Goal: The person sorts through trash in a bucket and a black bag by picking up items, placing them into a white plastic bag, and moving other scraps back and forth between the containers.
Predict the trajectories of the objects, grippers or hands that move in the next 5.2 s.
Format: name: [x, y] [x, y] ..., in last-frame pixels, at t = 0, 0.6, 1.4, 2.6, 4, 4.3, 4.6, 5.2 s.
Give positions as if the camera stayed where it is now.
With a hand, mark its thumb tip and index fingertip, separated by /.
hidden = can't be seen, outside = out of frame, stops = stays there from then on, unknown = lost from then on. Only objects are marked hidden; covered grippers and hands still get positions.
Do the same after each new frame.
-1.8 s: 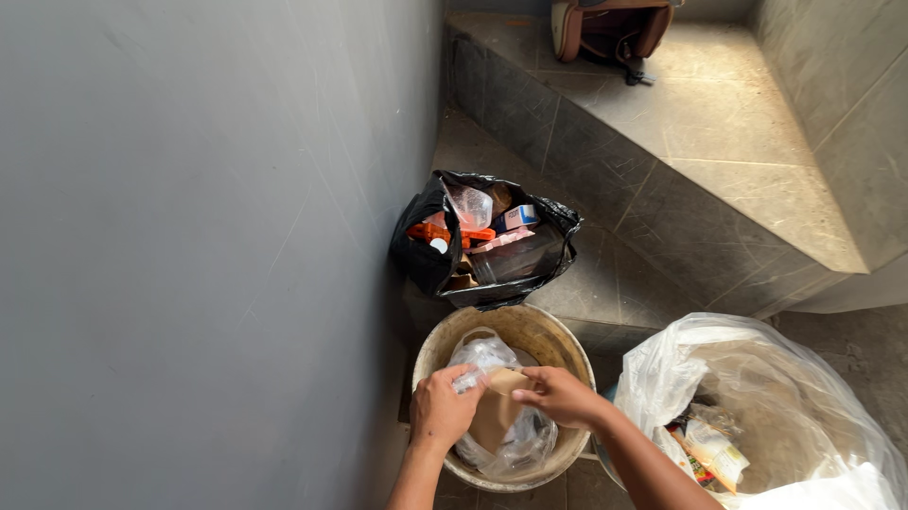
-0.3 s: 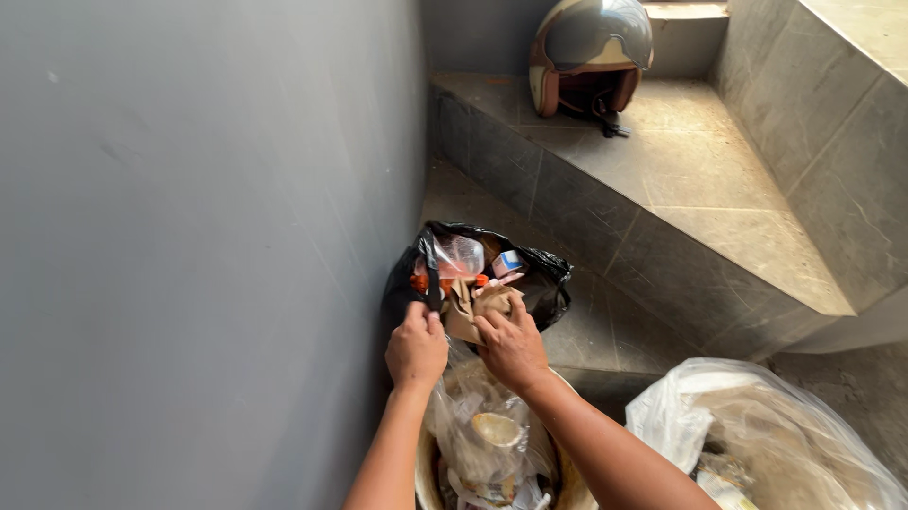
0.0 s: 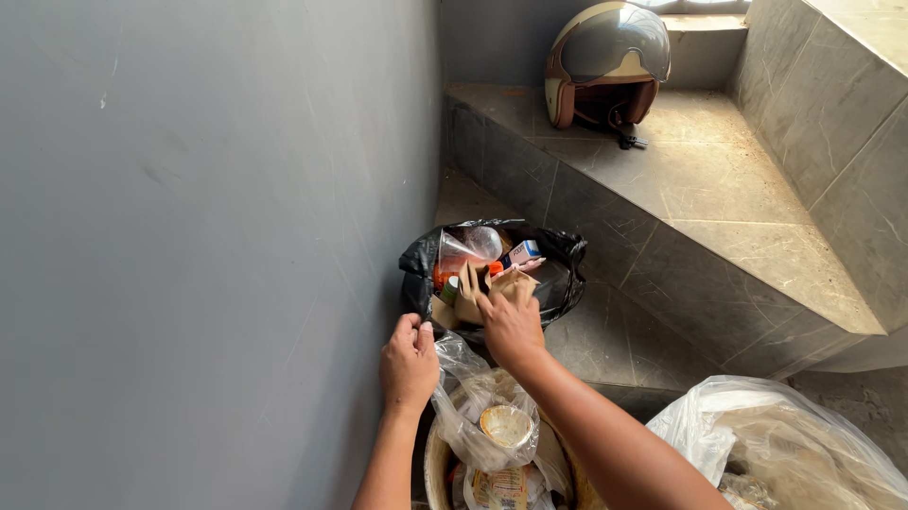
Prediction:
brown paper wrapper: [480, 296] [474, 282] [449, 282] [461, 292] stops
clear plastic bag: [481, 407] [477, 416] [471, 420] [530, 478] [509, 459] [510, 462] [509, 466] [521, 463]
small dirty foil cup: [505, 425] [495, 428] [479, 446] [537, 483] [483, 308] [480, 327] [469, 315] [463, 334]
left hand: [427, 324]/[422, 321] [436, 328]/[433, 327] [437, 319]/[434, 328] [526, 458]/[529, 457] [470, 450]/[450, 411] [472, 443]/[452, 404] [480, 447]/[457, 404] [491, 443]/[467, 401]
right hand: [491, 318]/[479, 290] [440, 306]/[438, 293] [450, 320]/[438, 311] [563, 506]/[528, 441] [500, 322]/[482, 266] [479, 340]/[503, 303] [453, 324]/[493, 304] [461, 349]/[490, 328]

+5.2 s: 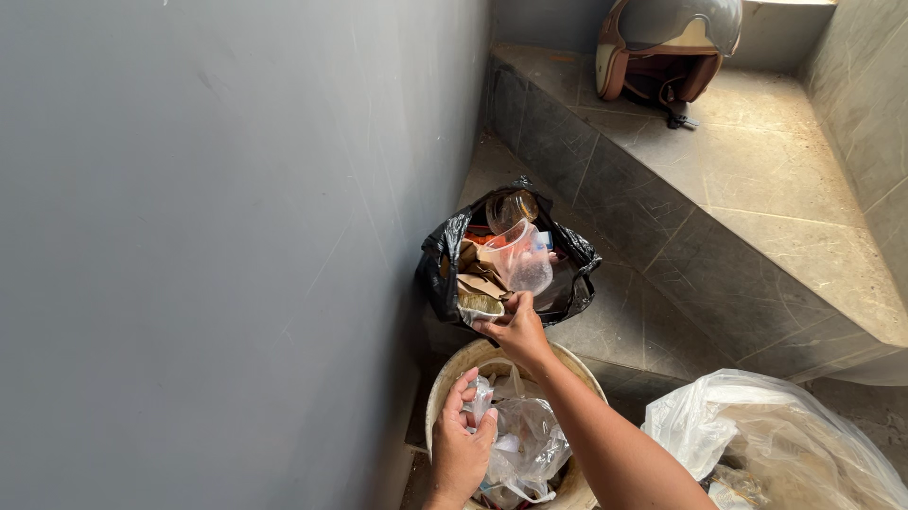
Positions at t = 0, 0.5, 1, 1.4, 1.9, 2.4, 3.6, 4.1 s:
clear plastic bag: [522, 438] [525, 443] [526, 443] [506, 423] [503, 394] [498, 392] [484, 386] [489, 392]
small dirty foil cup: [480, 306] [476, 311] [476, 311] [476, 293] [480, 283] [475, 275] [459, 274] [460, 283]
clear plastic jar: [555, 289] [555, 289] [555, 289] [533, 296] [530, 297] [526, 301] [517, 294] [647, 295]
translucent plastic cup: [518, 259] [518, 259] [518, 259] [518, 259] [554, 272] [547, 258] hidden [565, 290]
left hand: [495, 415]/[476, 371] [507, 419]/[485, 373] [499, 413]/[479, 373] [497, 339]/[483, 297] [493, 301]/[471, 276] [485, 301]/[469, 276] [468, 309]/[454, 263] [484, 344]/[456, 276]
right hand: [476, 321]/[508, 304] [487, 345]/[481, 329] [515, 361]/[502, 355] [532, 318]/[531, 287] [496, 324]/[537, 260] [551, 305]/[528, 278] [570, 309]/[508, 256] [615, 307]/[670, 300]

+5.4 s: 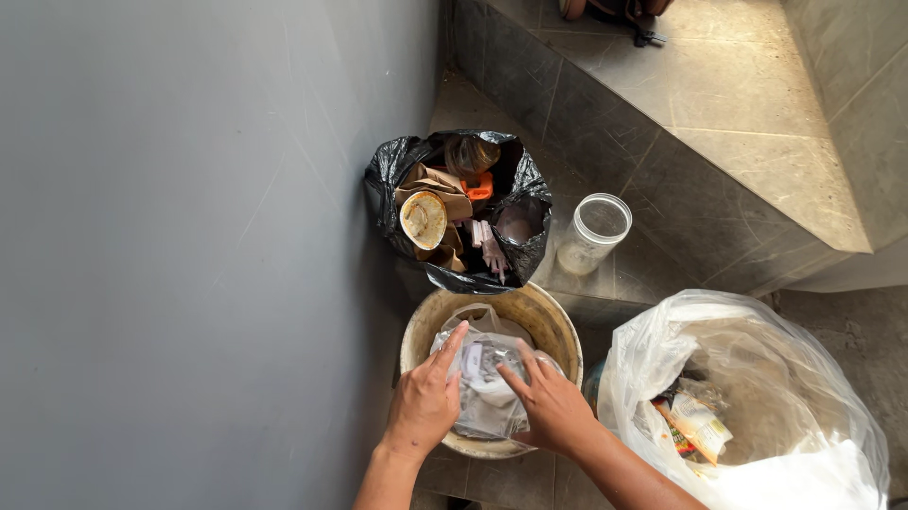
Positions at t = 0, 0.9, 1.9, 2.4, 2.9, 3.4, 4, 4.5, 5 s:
clear plastic bag: [490, 380] [485, 400] [514, 416] [498, 417] [491, 407] [482, 372] [474, 370] [483, 373] [473, 354]
small dirty foil cup: [423, 220] [423, 220] [423, 220] [423, 220] [423, 220] [423, 220] [450, 226] [450, 246] [452, 254]
crumpled white wrapper: [482, 371] hidden [517, 378] [507, 370] [503, 360] [474, 226] [480, 230] [482, 250] [496, 255]
left hand: [459, 374]/[463, 318] [464, 425]/[463, 333] [526, 414]/[500, 371] [492, 399]/[484, 356] [456, 384]/[485, 354] [447, 381]/[453, 347] [438, 381]/[446, 343] [444, 366]/[446, 327] [449, 330]/[441, 294]
right hand: [518, 443]/[497, 363] [477, 404]/[471, 384] [556, 356]/[541, 356] [531, 405]/[536, 357] [515, 393]/[519, 355] [467, 239]/[493, 220] [471, 249]/[485, 234] [483, 273]/[476, 252] [498, 264]/[481, 256]

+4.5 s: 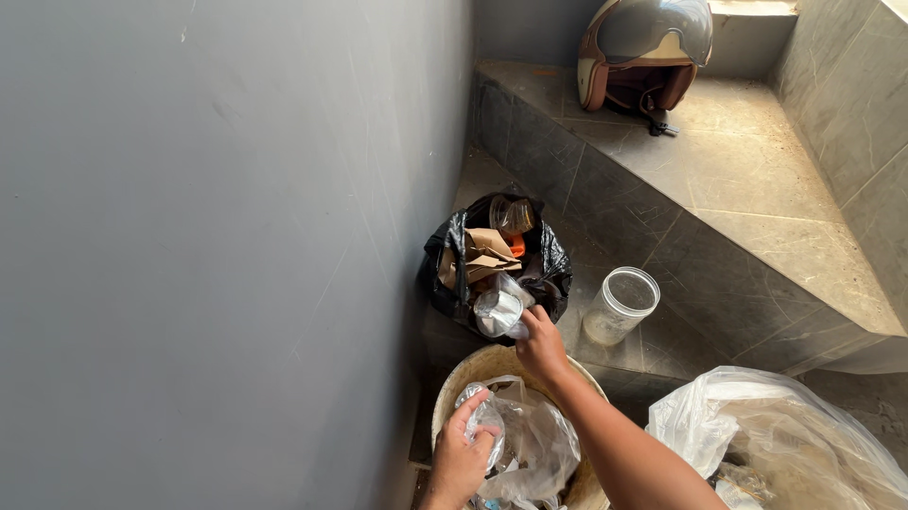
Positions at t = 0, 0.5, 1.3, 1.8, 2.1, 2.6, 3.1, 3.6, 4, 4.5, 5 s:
clear plastic bag: [528, 442] [520, 423] [539, 428] [525, 441] [523, 442] [513, 451] [512, 444] [514, 439] [549, 447] outside outside
crumpled white wrapper: [519, 315] [535, 320] [555, 401] [552, 344] [551, 310] [547, 253] [513, 260] [508, 260] [515, 273] stops
left hand: [488, 434]/[488, 393] [493, 396]/[483, 358] [512, 438]/[512, 377] [523, 446]/[511, 380] [507, 448]/[459, 387] [512, 488]/[479, 429] [488, 453]/[493, 432] [497, 465]/[491, 419] [523, 440]/[526, 394] [771, 486]/[767, 384] [852, 475]/[818, 387]
right hand: [519, 336]/[513, 315] [535, 329]/[518, 320] [554, 413]/[542, 395] [495, 457]/[496, 438] [537, 428]/[515, 415] [547, 250]/[555, 232] [511, 255]/[540, 242] [511, 276]/[513, 265] [590, 371]/[576, 340] outside/[702, 441] outside

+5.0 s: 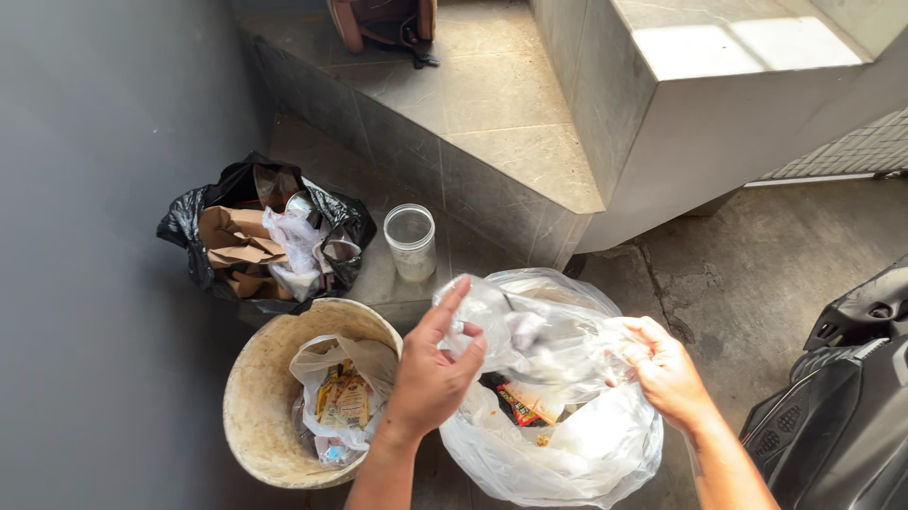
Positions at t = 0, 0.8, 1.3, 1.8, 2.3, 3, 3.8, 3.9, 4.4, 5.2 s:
clear plastic bag: [539, 340] [522, 374] [534, 360] [544, 349] [522, 354] stops
crinkled clear plastic packaging: hidden hidden hidden hidden hidden [269, 368] [326, 285] [273, 261] [228, 223] [295, 211]
black trash bag: [267, 232] [267, 232] [267, 232] [267, 232] [267, 232] [267, 232] [267, 232] [267, 232] [268, 236] [220, 234]
left hand: [483, 339]/[470, 277] [523, 429]/[528, 412] [425, 438]/[441, 433] [316, 426]/[312, 414] [325, 405]/[328, 399] [294, 374]/[304, 367] [243, 308]/[207, 287] [235, 284]/[187, 264] [234, 262]/[234, 261] [210, 246]/[222, 248]
right hand: [618, 347]/[607, 334] [519, 419]/[504, 365] [520, 411]/[510, 373] [517, 402]/[513, 370] [527, 375]/[533, 361] [388, 401]/[391, 382] [375, 334]/[379, 288] [348, 310]/[330, 260] [248, 278]/[253, 233] [278, 259]/[282, 238]

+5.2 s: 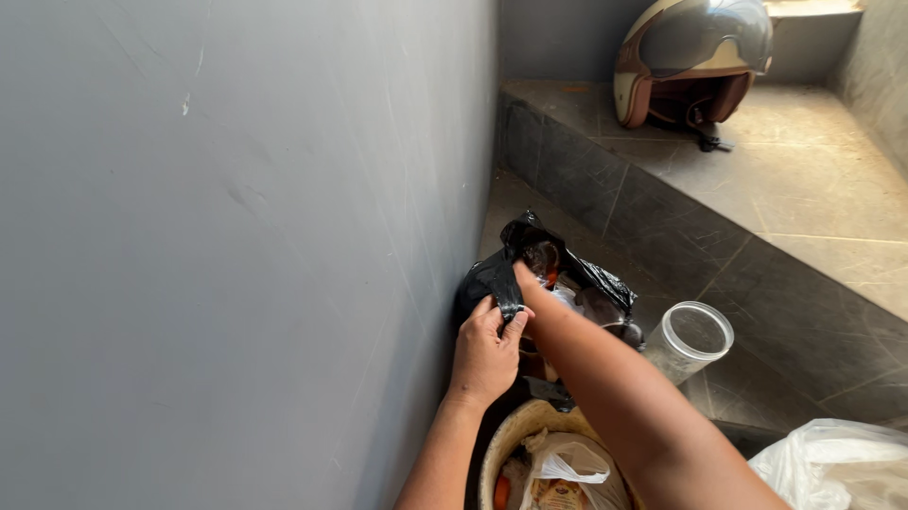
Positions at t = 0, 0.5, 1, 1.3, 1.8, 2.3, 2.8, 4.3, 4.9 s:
small white plastic bag: [570, 477] [570, 477] [570, 477] [570, 477] [578, 488] [570, 472] [571, 487] [573, 497] outside
yellow printed food packet: [560, 496] [560, 496] [560, 496] [560, 496] [543, 474] [548, 469] [584, 466] [587, 482] [624, 504]
black trash bag: [539, 300] [553, 304] [559, 307] [567, 296] stops
left hand: [525, 312]/[529, 316] [503, 311]/[504, 312] [510, 321]/[496, 312] [531, 392]/[512, 371] [547, 506]/[546, 505] [538, 491]/[550, 478] [539, 509]/[554, 484] [555, 429]/[549, 430] [560, 400]/[538, 422]
right hand: [493, 316]/[494, 291] [493, 303]/[495, 283] [616, 307]/[604, 297] [604, 469]/[595, 462] [560, 497]/[549, 481] [551, 474]/[545, 455] [585, 455]/[577, 435] outside outside

